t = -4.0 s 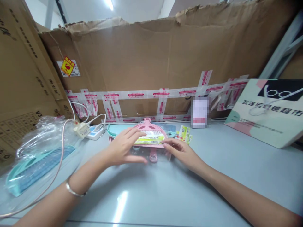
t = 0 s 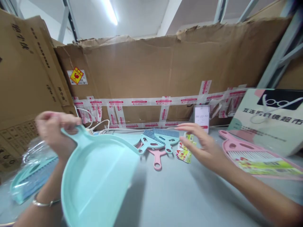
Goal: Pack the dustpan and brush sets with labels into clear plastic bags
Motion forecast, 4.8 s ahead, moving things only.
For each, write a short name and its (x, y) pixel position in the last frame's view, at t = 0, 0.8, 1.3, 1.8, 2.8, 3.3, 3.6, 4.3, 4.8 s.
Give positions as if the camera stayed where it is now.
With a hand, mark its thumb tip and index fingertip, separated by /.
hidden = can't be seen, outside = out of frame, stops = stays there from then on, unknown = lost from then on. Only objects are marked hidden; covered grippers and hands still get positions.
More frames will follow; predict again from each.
teal dustpan: (98, 177) (158, 158) (153, 161) (152, 161) (161, 169) (161, 171) (165, 178) (159, 171) (157, 162)
teal brush with blue bristles: (168, 138) (168, 138) (170, 137) (196, 128) (162, 164) (162, 166) (166, 173) (159, 167) (156, 156)
green and yellow paper label: (186, 145) (186, 145) (186, 145) (186, 145) (186, 145) (186, 145) (186, 145) (184, 138) (182, 132)
green and yellow paper label: hidden hidden hidden hidden hidden hidden hidden (186, 153) (185, 140)
left hand: (60, 114)/(56, 116) (144, 149)/(146, 143) (141, 150)/(144, 145) (140, 150)/(142, 148) (150, 151)/(150, 146) (150, 152)/(151, 146) (153, 155)/(155, 151) (149, 152)/(148, 148) (144, 146)/(146, 147)
right hand: (180, 138)/(175, 130) (173, 138)/(168, 142) (174, 140)/(170, 141) (201, 119)/(196, 120) (162, 144)/(159, 141) (160, 145)/(156, 144) (161, 140)/(158, 142) unknown

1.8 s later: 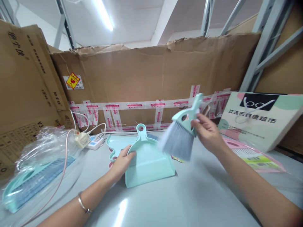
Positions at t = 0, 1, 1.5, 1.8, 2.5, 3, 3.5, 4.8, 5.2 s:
teal dustpan: (148, 161) (155, 168) (156, 170) (159, 176) (154, 170) (152, 162) (147, 158) (149, 151) (153, 149)
teal brush with blue bristles: (182, 129) (155, 162) (155, 165) (159, 170) (153, 165) (150, 156) (146, 152) (145, 143) (149, 143)
green and yellow paper label: (181, 141) (181, 141) (181, 141) (181, 141) (177, 137) (173, 133) (180, 132) (156, 151) (159, 149)
clear plastic bag: hidden hidden hidden hidden hidden hidden hidden (46, 144) (52, 141)
green and yellow paper label: hidden hidden hidden hidden (178, 153) (176, 140) (187, 157) stops
left hand: (136, 151)/(138, 149) (145, 152)/(146, 147) (145, 153)/(146, 147) (149, 156)/(150, 152) (144, 153)/(144, 149) (140, 148)/(142, 148) (138, 146)/(139, 147) (142, 153)/(138, 143) (64, 138)/(52, 142)
right hand: (189, 121)/(186, 122) (156, 145)/(154, 143) (155, 146)/(151, 146) (156, 141)/(153, 144) unknown

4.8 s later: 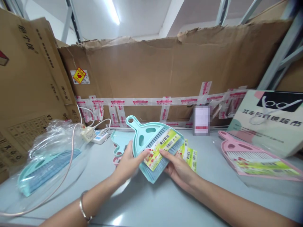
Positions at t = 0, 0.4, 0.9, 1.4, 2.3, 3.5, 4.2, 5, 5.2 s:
teal dustpan: (154, 148) (159, 147) (161, 144) (158, 156) (161, 145) (157, 144) (159, 140) (159, 138) (160, 135)
teal brush with blue bristles: (151, 140) (155, 139) (157, 137) (152, 148) (158, 138) (155, 136) (157, 134) (157, 132) (157, 130)
green and yellow paper label: (162, 149) (165, 147) (168, 144) (165, 153) (167, 148) (161, 146) (161, 142) (161, 141) (160, 137)
clear plastic bag: (54, 136) (61, 133) (28, 118) (135, 116) (146, 127) (153, 130) (159, 137) stops
left hand: (148, 150)/(143, 140) (72, 131)/(60, 134) (53, 115)/(49, 116) (142, 131)/(146, 130) (148, 148)/(155, 146) (152, 148)/(150, 143) (151, 152)/(151, 141) (151, 146)/(145, 150) (149, 143)/(143, 150)
right hand: (160, 149)/(157, 144) (163, 148)/(161, 141) (167, 145)/(164, 137) (164, 151)/(161, 148) (166, 148)/(163, 143) (175, 138)/(174, 138) (172, 141)/(173, 139) (173, 139)/(171, 138) (173, 142)/(172, 137)

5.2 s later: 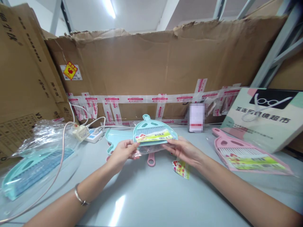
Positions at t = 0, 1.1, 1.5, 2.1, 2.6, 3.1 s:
teal dustpan: (153, 133) (150, 133) (153, 127) (150, 127) (155, 123) (150, 131)
teal brush with blue bristles: (151, 128) (149, 127) (151, 121) (150, 119) (155, 118) (149, 126)
green and yellow paper label: (153, 136) (148, 134) (152, 131) (148, 134) (154, 133) (150, 142)
clear plastic bag: (152, 136) (150, 137) (152, 131) (149, 127) (154, 123) (150, 132)
left hand: (142, 142)/(136, 149) (135, 138)/(135, 149) (139, 161)/(141, 129) (134, 144)/(130, 139) (134, 143)/(136, 144) (142, 143)/(135, 134)
right hand: (166, 140)/(166, 135) (163, 144)/(165, 138) (167, 139)/(170, 134) (169, 187)/(173, 127) (171, 144)/(168, 142) (166, 140)/(175, 122)

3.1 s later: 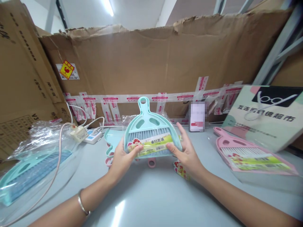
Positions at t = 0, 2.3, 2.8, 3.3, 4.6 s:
teal dustpan: (151, 132) (255, 154) stops
teal brush with blue bristles: (149, 127) (245, 147) stops
green and yellow paper label: (151, 145) (265, 163) stops
clear plastic bag: (150, 134) (258, 158) stops
teal dustpan: (113, 138) (116, 131) (161, 157) (145, 145) (157, 186)
teal brush with blue bristles: hidden (147, 139) (147, 139) hidden (167, 123)
left hand: (142, 144)/(135, 135) (105, 142)/(113, 144) (137, 164)/(141, 166) (127, 134)/(125, 126) (142, 146)/(149, 147)

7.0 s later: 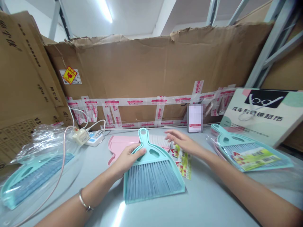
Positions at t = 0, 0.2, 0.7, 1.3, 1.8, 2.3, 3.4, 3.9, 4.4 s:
teal dustpan: (151, 173) (151, 173) (163, 192) (153, 177) (151, 171) (146, 156) (152, 150) (157, 146) (157, 149)
teal brush with blue bristles: (151, 166) (150, 166) (161, 183) (152, 169) (150, 164) (143, 150) (146, 142) (151, 139) (151, 142)
green and yellow paper label: (185, 166) (185, 166) (185, 166) (185, 166) (185, 162) (154, 165) (157, 149) (166, 146) (165, 150)
left hand: (147, 149)/(149, 149) (146, 148)/(148, 149) (159, 159)/(161, 162) (149, 150)/(149, 148) (145, 148)/(147, 145) (140, 140)/(142, 139) (150, 150)/(139, 137) (62, 117)/(58, 118) (58, 141)/(53, 146)
right hand: (168, 136)/(165, 135) (180, 143)/(185, 140) (153, 141)/(150, 143) (183, 148)/(187, 142) (183, 152)/(187, 146) (156, 153)/(161, 146) (160, 148)/(156, 141) (164, 144)/(161, 135) (162, 147)/(160, 137)

